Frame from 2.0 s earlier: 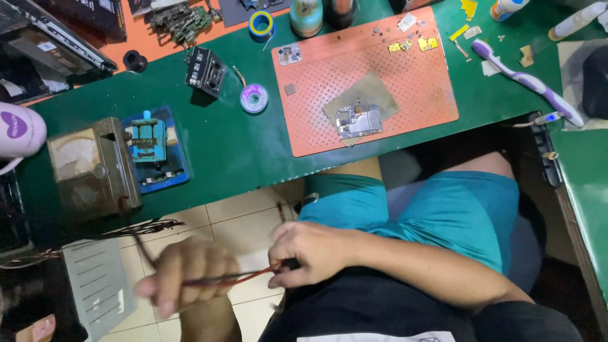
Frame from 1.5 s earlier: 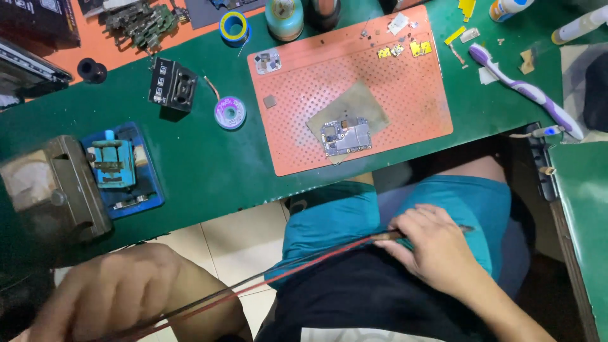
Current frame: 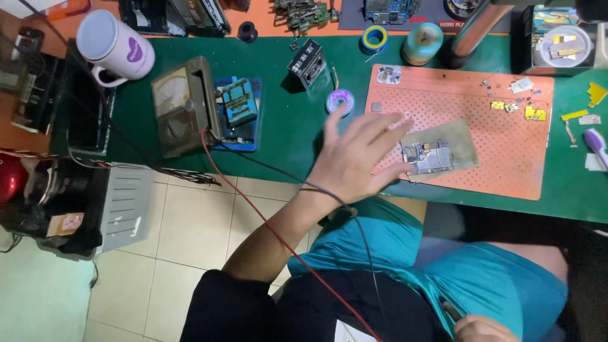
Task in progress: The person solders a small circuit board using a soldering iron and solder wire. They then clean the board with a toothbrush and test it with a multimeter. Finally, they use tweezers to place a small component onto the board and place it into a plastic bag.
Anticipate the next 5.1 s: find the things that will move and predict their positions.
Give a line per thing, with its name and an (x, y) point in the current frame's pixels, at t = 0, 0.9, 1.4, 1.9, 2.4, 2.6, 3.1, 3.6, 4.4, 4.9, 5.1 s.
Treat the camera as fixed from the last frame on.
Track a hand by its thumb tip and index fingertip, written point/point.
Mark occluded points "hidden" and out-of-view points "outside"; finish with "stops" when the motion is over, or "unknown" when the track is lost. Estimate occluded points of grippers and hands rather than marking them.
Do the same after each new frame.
analog multimeter: (185, 107) (179, 103) (215, 109) stops
red-lead test probe: (454, 314) (414, 338) (474, 316) (507, 308) (520, 227) (499, 210) (436, 185) (469, 154) (495, 189) stops
black-lead test probe: (450, 309) (418, 308) (474, 296) (406, 234) (375, 163) (372, 158) (362, 151) (378, 154) (394, 158) (400, 152) (401, 150)
small phone circuit board: (427, 157) (427, 157) (427, 157) (427, 157) (427, 157) (427, 157) (427, 157) (424, 152) (428, 143) stops
left hand: (412, 167)/(411, 126) (213, 112)/(162, 96) (376, 208)/(380, 195) (419, 212)/(424, 205) (415, 157)/(425, 153) (414, 153)/(423, 147) (405, 145)/(412, 139) (416, 148)/(424, 140) (431, 153)/(423, 154) (434, 153)/(424, 143) (435, 151)/(426, 141)
right hand: (451, 340)/outside (387, 334)/(407, 338) outside/(443, 338) (463, 313)/(474, 275) (507, 208)/(489, 193) (470, 184)/(472, 179) (426, 171)/(414, 155) (443, 148)/(449, 131) (469, 174)/(464, 164) stops

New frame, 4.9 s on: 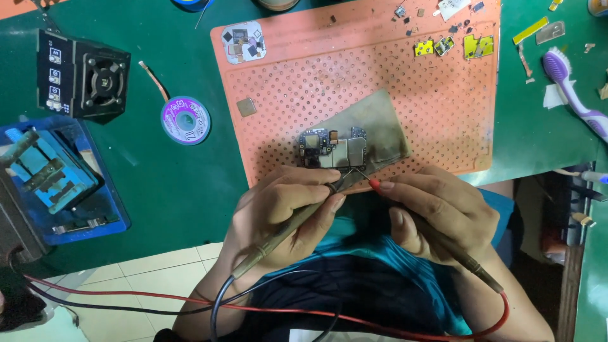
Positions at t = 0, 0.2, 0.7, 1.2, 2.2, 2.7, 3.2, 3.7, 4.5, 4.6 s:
black-lead test probe: (287, 226) (287, 225) (289, 227) (293, 226) (291, 227) (285, 234) (280, 218) (281, 214) (286, 214) (287, 212)
left hand: (339, 203)/(319, 197) (340, 202)/(320, 196) (343, 202)/(323, 196) (339, 207)/(321, 200) (335, 213)/(316, 205) (333, 219)/(314, 208) (338, 206)/(313, 194) (335, 198)/(315, 192) (339, 199)/(319, 191) (341, 199)/(321, 190)

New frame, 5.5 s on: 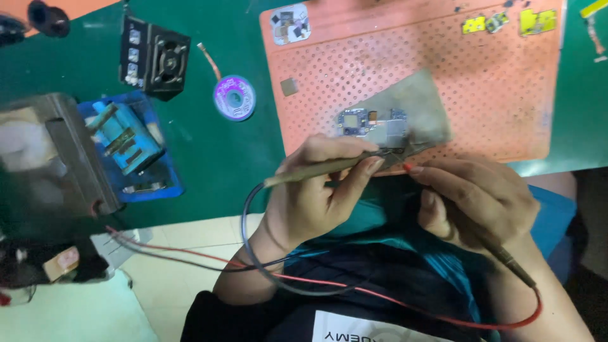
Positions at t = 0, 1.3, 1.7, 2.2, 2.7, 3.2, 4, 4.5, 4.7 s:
red-lead test probe: (470, 225) (301, 313) (245, 237) hidden hidden hidden hidden hidden hidden
black-lead test probe: (328, 167) (289, 317) (243, 240) hidden hidden hidden hidden hidden hidden
small phone circuit board: (372, 127) (372, 127) (370, 136) (463, 301) outside outside outside outside outside
left hand: (373, 165)/(361, 151) (321, 336)/(325, 324) (256, 239)/(257, 233) (274, 258)/(260, 258) outside outside outside outside outside
right hand: (427, 195)/(416, 174) (331, 307)/(322, 274) (393, 176)/(407, 140) outside outside outside outside outside outside

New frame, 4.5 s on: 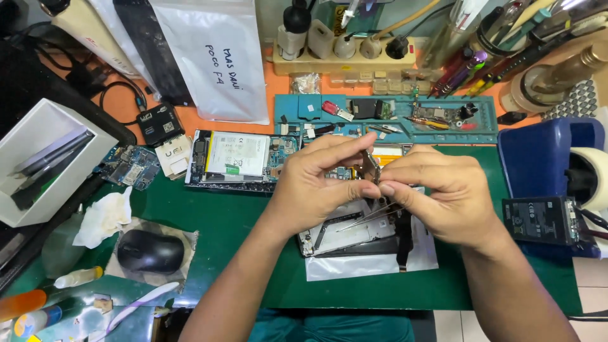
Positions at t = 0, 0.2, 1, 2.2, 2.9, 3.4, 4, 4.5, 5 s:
small phone circuit board: (370, 168) (363, 173) (377, 185) (378, 180) (378, 179) (377, 181) (383, 178) (385, 176) (384, 168)
small camera component: hidden hidden (437, 187) (410, 207) (394, 206) (385, 208) (375, 202) (376, 194) (373, 183)
left hand: (375, 193)/(371, 137) (370, 197)/(365, 152) (350, 214)/(344, 168) (350, 209)/(342, 170) (353, 208)/(344, 170) (352, 208)/(346, 170) (362, 212)/(362, 170) (364, 212)/(364, 168) (363, 197)/(359, 158)
right hand: (384, 186)/(380, 182) (374, 194)/(374, 190) (443, 190)/(444, 189) (396, 210)/(423, 213) (393, 209)/(402, 208) (393, 211)/(397, 208) (385, 210)/(383, 203) (389, 205)/(383, 198) (387, 200)/(377, 186)

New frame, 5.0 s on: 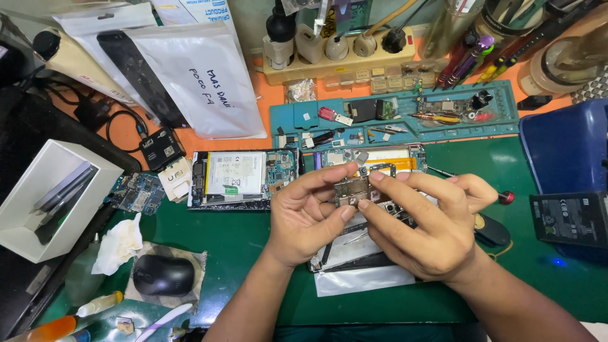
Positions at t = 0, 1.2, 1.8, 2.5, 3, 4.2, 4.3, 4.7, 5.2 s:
small phone circuit board: (363, 186) (371, 182) (361, 186) (345, 184) (325, 174) (357, 191) (358, 191) (364, 185) (362, 186)
metal tweezers: (374, 227) (374, 227) (374, 227) (374, 227) (374, 227) (457, 158) (455, 156) (416, 155) (455, 165)
left hand: (351, 213)/(343, 173) (340, 198)/(338, 179) (344, 201)/(335, 168) (346, 190)/(342, 167) (328, 177)/(315, 166) (359, 196)/(349, 182) (359, 197)/(349, 183) (355, 192)/(345, 176) (356, 193)/(351, 173)
right hand: (371, 219)/(361, 203) (385, 191)/(398, 173) (401, 186)/(390, 173) (382, 183)/(383, 172) (391, 193)/(395, 193) (475, 178)/(480, 175) (476, 178)/(479, 172) (390, 181)/(393, 174) (382, 181)/(382, 179)

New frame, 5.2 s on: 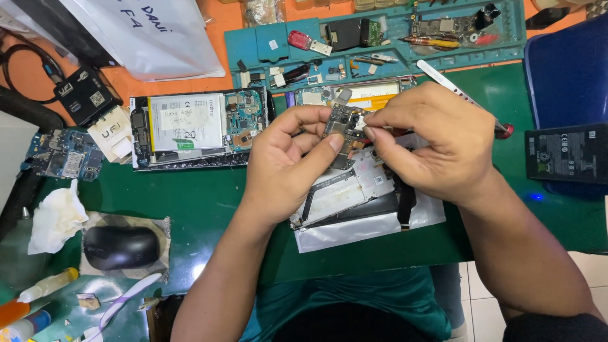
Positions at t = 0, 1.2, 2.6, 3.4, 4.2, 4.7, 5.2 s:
small phone circuit board: (346, 131) (351, 131) (340, 133) (327, 142) (328, 145) (323, 141) (329, 141)
left hand: (339, 140)/(332, 115) (343, 145)/(335, 125) (324, 128)/(327, 105) (343, 146)/(343, 112) (346, 149)/(346, 111) (334, 138)/(332, 105) (338, 144)/(338, 105)
right hand: (371, 124)/(372, 120) (362, 130)/(369, 125) (399, 116)/(401, 112) (361, 136)/(362, 133) (362, 143)/(357, 136) (365, 154)/(373, 150) (359, 148)/(368, 136)

